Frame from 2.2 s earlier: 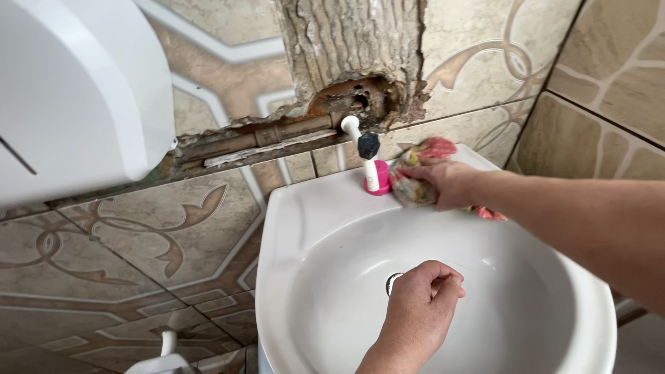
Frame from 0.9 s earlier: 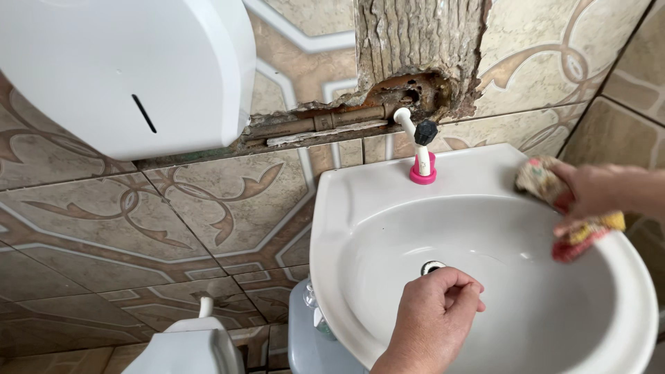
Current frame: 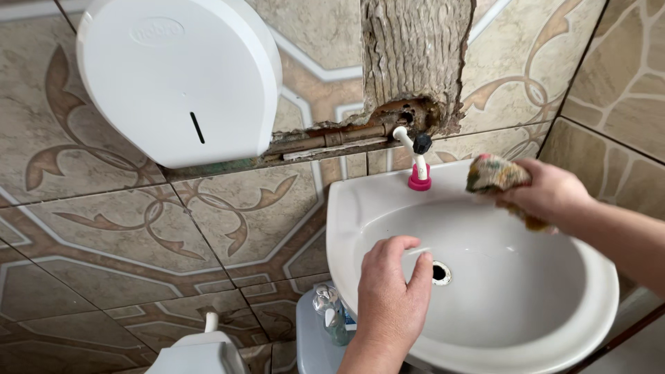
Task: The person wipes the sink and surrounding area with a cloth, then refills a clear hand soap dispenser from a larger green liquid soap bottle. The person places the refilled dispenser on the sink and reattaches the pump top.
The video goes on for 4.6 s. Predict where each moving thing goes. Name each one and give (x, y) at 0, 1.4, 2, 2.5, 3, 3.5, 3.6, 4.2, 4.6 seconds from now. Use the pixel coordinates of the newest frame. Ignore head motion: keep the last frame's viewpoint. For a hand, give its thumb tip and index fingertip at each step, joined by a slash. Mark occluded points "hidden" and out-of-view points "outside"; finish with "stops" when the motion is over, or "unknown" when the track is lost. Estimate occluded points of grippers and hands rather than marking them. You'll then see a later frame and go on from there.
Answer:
red and beige patterned cloth: (501, 182) (413, 215) (373, 215) (434, 233) (487, 236) (365, 222) (348, 179) (459, 351) (452, 271)
left hand: (428, 256)/(414, 245) (363, 223)/(350, 216) (363, 226)/(359, 222) (376, 225)/(371, 223) (394, 261)/(392, 262) (299, 245)/(305, 251) (297, 252)/(306, 257) (333, 266)/(349, 278) (413, 305)/(420, 323)
right hand: (496, 200)/(505, 175) (421, 201)/(411, 212) (359, 239)/(358, 231) (460, 231)/(415, 216) (507, 257)/(485, 241) (382, 215)/(377, 215) (366, 194)/(363, 176) outside/(475, 358) (433, 261)/(419, 236)

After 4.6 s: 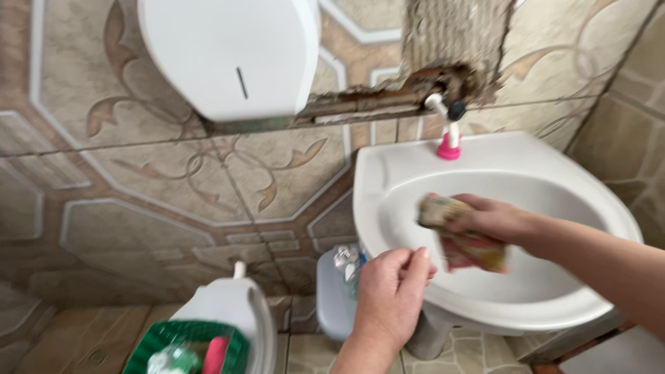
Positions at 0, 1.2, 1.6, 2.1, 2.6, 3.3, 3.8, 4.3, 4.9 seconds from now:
red and beige patterned cloth: (464, 237) (473, 339) (434, 289) (609, 339) (503, 288) (617, 309) (558, 312) (532, 197) (507, 215)
left hand: (424, 250)/(428, 269) (403, 278)/(406, 266) (393, 264)/(394, 265) (496, 280)/(497, 294) (452, 246)/(482, 243) (410, 269)/(426, 270) (498, 292)/(484, 288) (474, 268)/(465, 276) (434, 252)/(413, 242)
right hand: (447, 225)/(436, 205) (480, 335)/(471, 327) (474, 335)/(425, 299) (655, 324)/(627, 277) (493, 309)/(483, 242) outside/(612, 298) (602, 347)/(575, 340) (558, 219)/(527, 216) (482, 209)/(453, 196)

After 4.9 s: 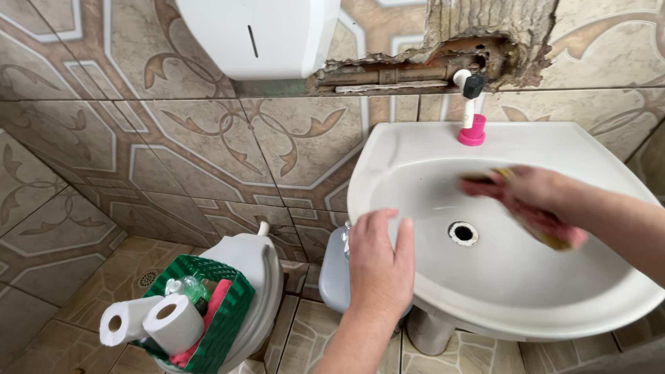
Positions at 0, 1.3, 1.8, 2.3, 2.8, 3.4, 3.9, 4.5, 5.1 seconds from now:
red and beige patterned cloth: (528, 211) (452, 224) (386, 164) (379, 227) (602, 240) (477, 135) (447, 134) (296, 160) (251, 180)
left hand: (407, 229)/(392, 216) (424, 276)/(389, 233) (395, 280)/(372, 252) (384, 248)/(374, 245) (460, 272)/(453, 273) (368, 223)/(372, 224) (299, 183)/(305, 190) (237, 121)/(274, 122) (193, 154)/(213, 172)
right hand: (497, 199)/(470, 181) (445, 243)/(442, 217) (385, 152)/(370, 133) (417, 287)/(389, 252) (608, 232)/(591, 187) (466, 110)/(484, 69) (428, 108)/(449, 80) (274, 114)/(297, 116) (244, 140)/(244, 165)

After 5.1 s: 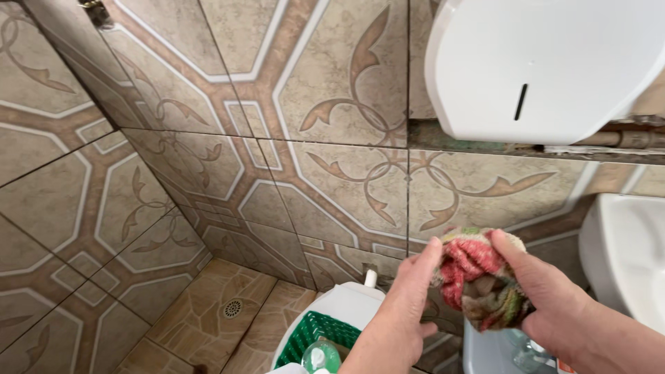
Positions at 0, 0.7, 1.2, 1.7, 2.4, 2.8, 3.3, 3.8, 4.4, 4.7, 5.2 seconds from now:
red and beige patterned cloth: (478, 276) (420, 288) (417, 283) (352, 313) (349, 302) (349, 302) (349, 302) (349, 302) (356, 304) (366, 267) (470, 237)
clear soap dispenser with chrome pump: (519, 339) (519, 339) (519, 339) (519, 339) (519, 339) (519, 339) (503, 312) (464, 279) (422, 255) (432, 242) (537, 195)
left hand: (432, 245)/(432, 261) (400, 273)/(400, 255) (397, 274)/(392, 263) (341, 303)/(330, 294) (422, 311)/(418, 309) (486, 317)/(481, 306) (486, 323)/(483, 301) (455, 295)/(456, 282) (349, 299)/(345, 290) (364, 253)/(369, 259) (509, 214)/(487, 169)
right hand: (496, 232)/(471, 256) (430, 270)/(427, 274) (435, 278)/(433, 263) (427, 305)/(425, 304) (487, 312)/(490, 314) (534, 308)/(531, 315) (526, 315)/(517, 315) (467, 308)/(478, 269) (426, 261)/(433, 243) (433, 244)/(447, 217) (506, 232)/(513, 178)

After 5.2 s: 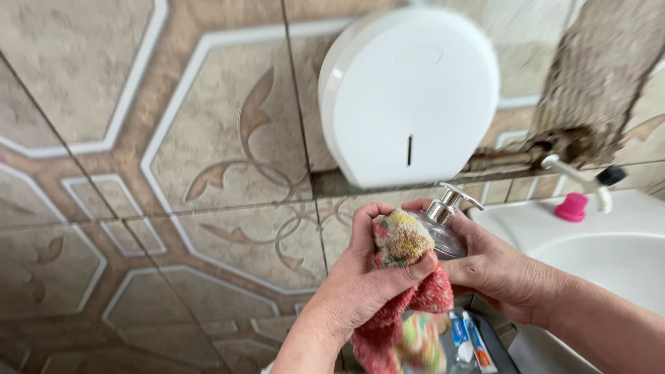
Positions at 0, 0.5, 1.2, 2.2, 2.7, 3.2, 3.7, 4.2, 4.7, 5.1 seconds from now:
red and beige patterned cloth: (405, 291) outside outside outside outside outside outside outside (463, 368) (483, 368)
clear soap dispenser with chrome pump: (436, 233) hidden outside outside (622, 192) (613, 202) stops
slim clear bottle with white pump: (463, 358) (463, 358) (463, 358) (463, 358) (463, 358) (463, 358) (463, 358) (431, 357) (414, 349) (410, 305)
left hand: (426, 259)/(395, 217) outside outside (642, 244)/(660, 252) (643, 249)/outside (608, 234)/(661, 240) outside (454, 364)/(436, 340) (404, 308)/(406, 317) (396, 243)/(396, 261)
right hand: (424, 270)/(413, 217) outside outside (630, 207)/outside (594, 213)/(639, 172) (656, 211)/(643, 228) (509, 371)/outside outside outside/(459, 339) (460, 359)/(437, 307)

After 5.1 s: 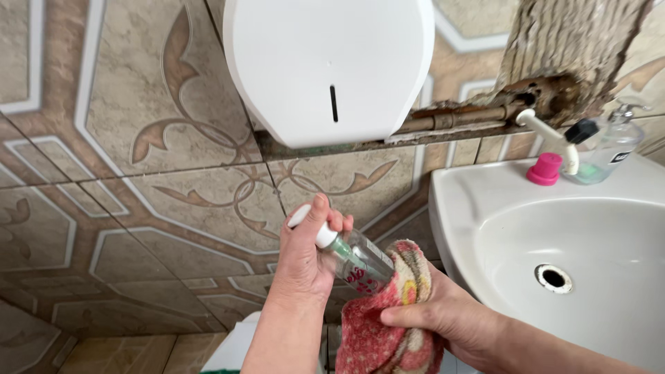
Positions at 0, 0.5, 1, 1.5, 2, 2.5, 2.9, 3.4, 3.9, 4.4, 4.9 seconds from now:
red and beige patterned cloth: (390, 317) (546, 301) outside outside outside outside outside (562, 212) (343, 283) (298, 288) (275, 308)
slim clear bottle with white pump: (355, 260) (523, 204) outside outside outside (634, 145) outside outside hidden hidden hidden
left hand: (320, 197)/(325, 217) (539, 207)/(529, 144) outside outside outside/(646, 133) (637, 162)/(617, 171) outside/(645, 184) (552, 234)/(514, 192) (313, 274)/(316, 249) (269, 365)/(267, 368) outside/(251, 370)
right hand: (375, 309)/(374, 261) (550, 263)/(521, 259) outside outside outside outside/(651, 163) outside (577, 150)/(559, 168) (347, 298)/(349, 256) (297, 290)/(303, 277) (281, 314)/(285, 304)

